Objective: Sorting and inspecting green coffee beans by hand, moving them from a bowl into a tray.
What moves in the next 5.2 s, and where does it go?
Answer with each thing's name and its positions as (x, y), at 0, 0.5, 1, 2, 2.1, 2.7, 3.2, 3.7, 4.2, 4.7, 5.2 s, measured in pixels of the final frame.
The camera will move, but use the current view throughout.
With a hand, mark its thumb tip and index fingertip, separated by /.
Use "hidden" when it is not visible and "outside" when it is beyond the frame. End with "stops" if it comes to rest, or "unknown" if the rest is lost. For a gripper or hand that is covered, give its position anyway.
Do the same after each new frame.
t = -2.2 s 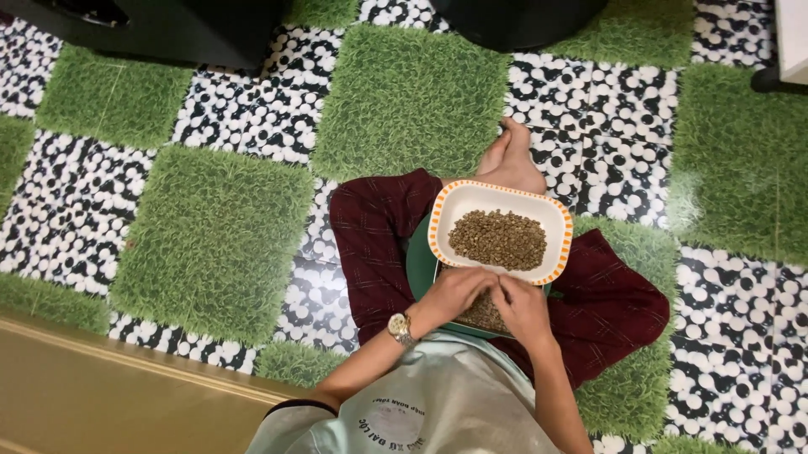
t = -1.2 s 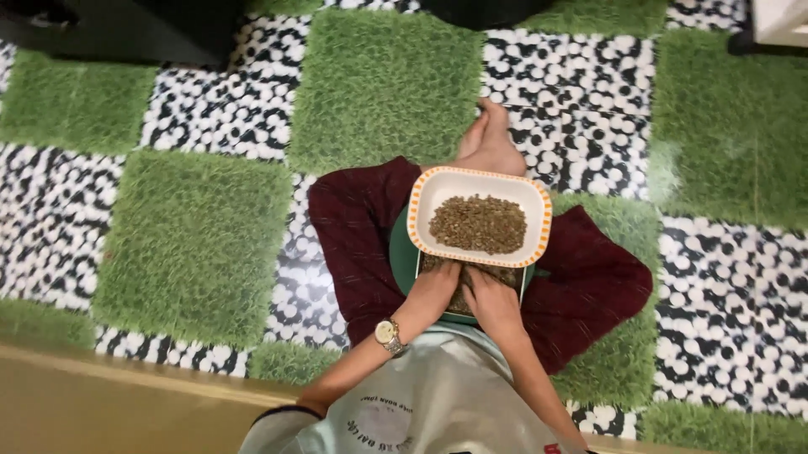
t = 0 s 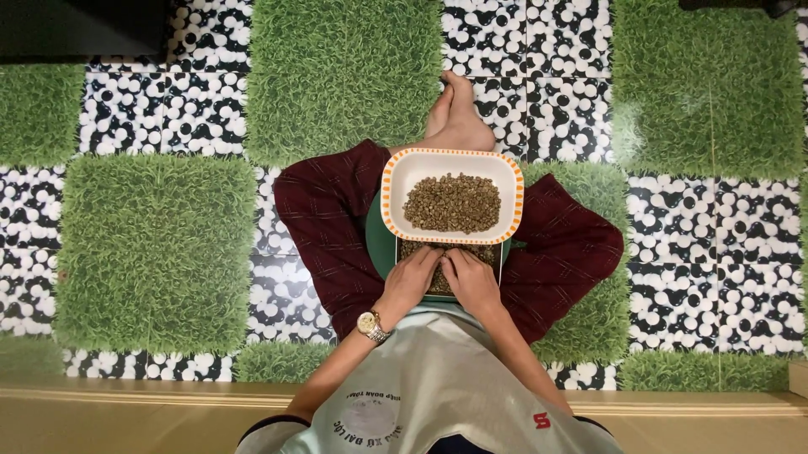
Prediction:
pinch of green coffee beans: (443, 252) (448, 255) (474, 210) (445, 256) (447, 254) (446, 254) (444, 256) (446, 257) (446, 256) (450, 254) (456, 225)
left hand: (434, 258)/(441, 254) (437, 257)/(440, 256) (443, 258)/(444, 259) (437, 260)/(444, 252) (438, 259)/(445, 252) (438, 258)/(445, 252) (440, 258)/(446, 253) (440, 259)/(446, 255) (441, 259)/(447, 254) (441, 258)/(448, 253) (448, 227)/(448, 215)
right hand: (444, 258)/(447, 255) (451, 260)/(450, 261) (475, 211)/(478, 216) (448, 261)/(454, 261) (452, 259)/(453, 256) (449, 261)/(451, 250) (450, 262)/(450, 259) (451, 260)/(450, 260) (450, 259)/(450, 260) (454, 254)/(450, 253) (469, 229)/(462, 222)

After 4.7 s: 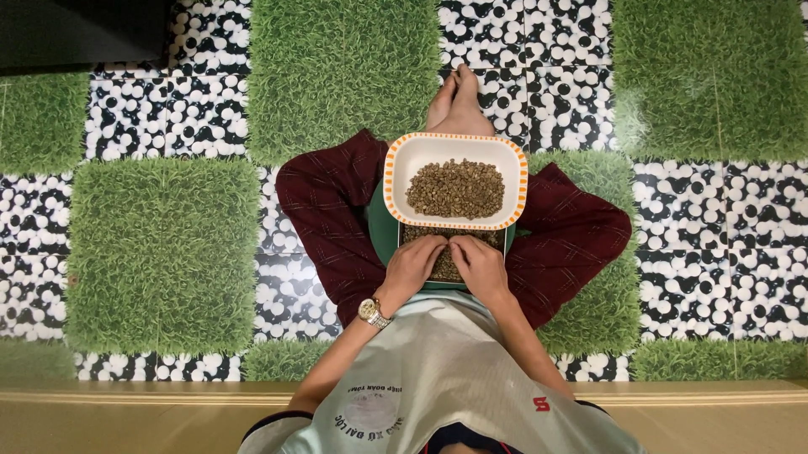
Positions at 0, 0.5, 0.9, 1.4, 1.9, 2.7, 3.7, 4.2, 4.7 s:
pinch of green coffee beans: (449, 241) (455, 211) (445, 245) (444, 240) (447, 240) (447, 240) (458, 201) hidden hidden
left hand: (441, 245)/(447, 240) (447, 214)/(446, 201) (440, 246)/(438, 237) (434, 252)/(440, 233) (437, 247)/(442, 242) (442, 244)/(440, 247) (446, 200)/(447, 197) (436, 249)/(434, 236) (429, 257)/(437, 238)
right hand: (454, 242)/(450, 240) (468, 215)/(461, 208) (452, 252)/(451, 245) (450, 251)/(450, 241) (453, 247)/(452, 245) (454, 248)/(453, 246) (469, 209)/(466, 206) (453, 248)/(449, 237) (447, 255)/(445, 241)

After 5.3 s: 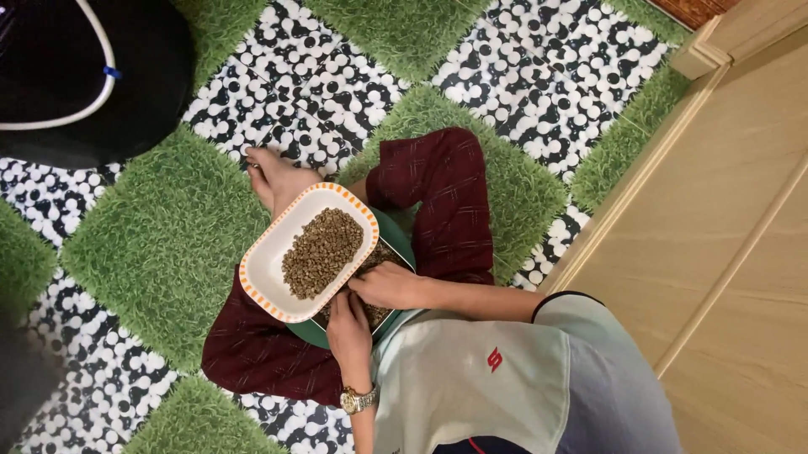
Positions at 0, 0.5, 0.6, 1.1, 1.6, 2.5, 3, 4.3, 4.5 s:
pinch of green coffee beans: hidden hidden hidden (328, 283) (300, 266) (337, 290) (338, 286) (337, 291) (337, 294)
left hand: (350, 298)/(350, 293) (347, 300)/(346, 297) (346, 300)/(347, 296) (324, 293)/(327, 288) (294, 287)/(295, 281) (344, 310)/(334, 293) (343, 303)/(336, 289) (333, 301)/(339, 301) (333, 302)/(339, 305)
right hand: (363, 289)/(349, 283) (360, 292)/(346, 287) (360, 294)/(348, 289) (344, 280)/(334, 280) (318, 261)/(307, 255) (350, 293)/(341, 282) (348, 290)/(344, 282) (349, 290)/(347, 287) (348, 294)/(346, 291)

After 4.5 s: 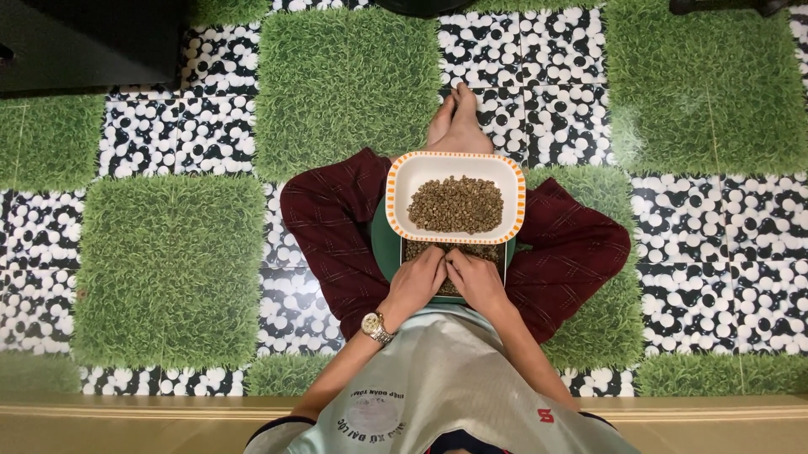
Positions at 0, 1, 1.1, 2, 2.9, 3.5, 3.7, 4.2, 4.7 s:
pinch of green coffee beans: (444, 256) (464, 220) (466, 220) hidden hidden hidden hidden hidden hidden
left hand: (440, 258)/(439, 265) (443, 240)/(443, 238) (448, 259)/(447, 257) (440, 282)/(434, 278) (439, 286)/(436, 278) (438, 286)/(436, 279) (438, 286)/(437, 280) (436, 285)/(435, 278) (433, 270)/(432, 268)
right hand: (449, 263)/(448, 260) (470, 222)/(468, 218) (471, 220)/(470, 218) (452, 286)/(453, 272) (448, 288)/(453, 286) (448, 290)/(454, 288) (448, 290)/(454, 287) (445, 290)/(450, 284) (443, 274)/(445, 271)

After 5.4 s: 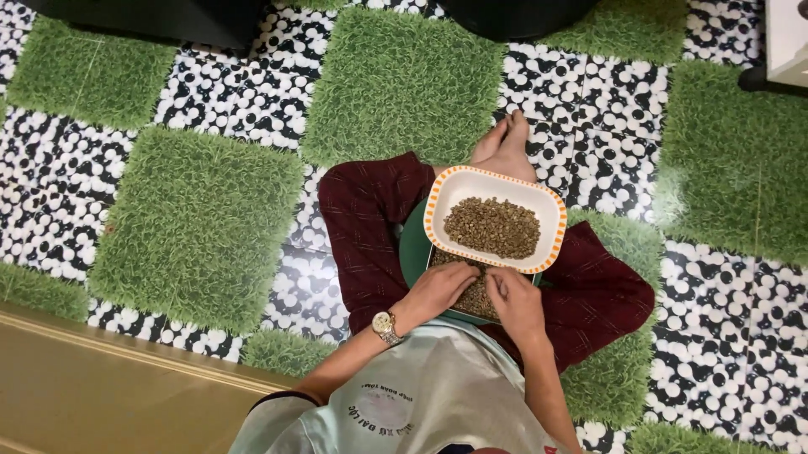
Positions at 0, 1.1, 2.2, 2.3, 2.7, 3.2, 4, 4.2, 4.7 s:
left hand: (473, 277)/(478, 274) (456, 278)/(466, 267) (466, 292)/(467, 285) (467, 294)/(469, 285) (466, 297)/(465, 290) (469, 290)/(466, 282) stops
right hand: (491, 278)/(489, 273) (476, 288)/(479, 273) (470, 296)/(478, 295) (469, 296)/(476, 295) (468, 299)/(475, 291) (473, 291)/(478, 286) stops

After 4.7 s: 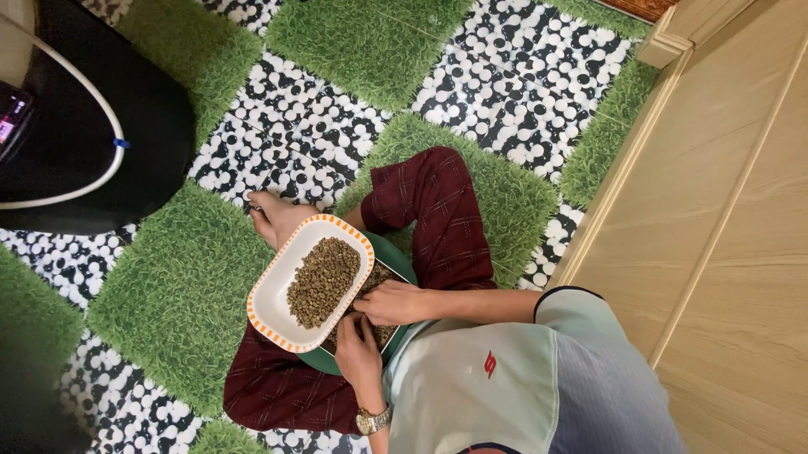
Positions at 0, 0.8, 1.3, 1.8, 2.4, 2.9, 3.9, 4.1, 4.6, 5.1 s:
pinch of green coffee beans: hidden hidden (338, 303) (310, 309) (330, 307) (343, 305) (322, 279) (338, 311) (343, 307) (340, 313)
left hand: (364, 321)/(359, 319) (361, 322)/(357, 319) (343, 313)/(340, 308) (296, 318)/(293, 324) (352, 320)/(345, 306) (347, 319)/(346, 311) (335, 316)/(336, 319) (337, 313)/(336, 318) (342, 316)/(343, 319) (336, 322)/(338, 323)
right hand: (373, 315)/(372, 308) (370, 319)/(367, 307) (347, 303)/(345, 298) (332, 303)/(332, 302) (354, 313)/(348, 307) (351, 311)/(352, 309) (322, 279)/(322, 275) (350, 312)/(344, 306) (354, 310)/(350, 301) (344, 307)/(345, 302)

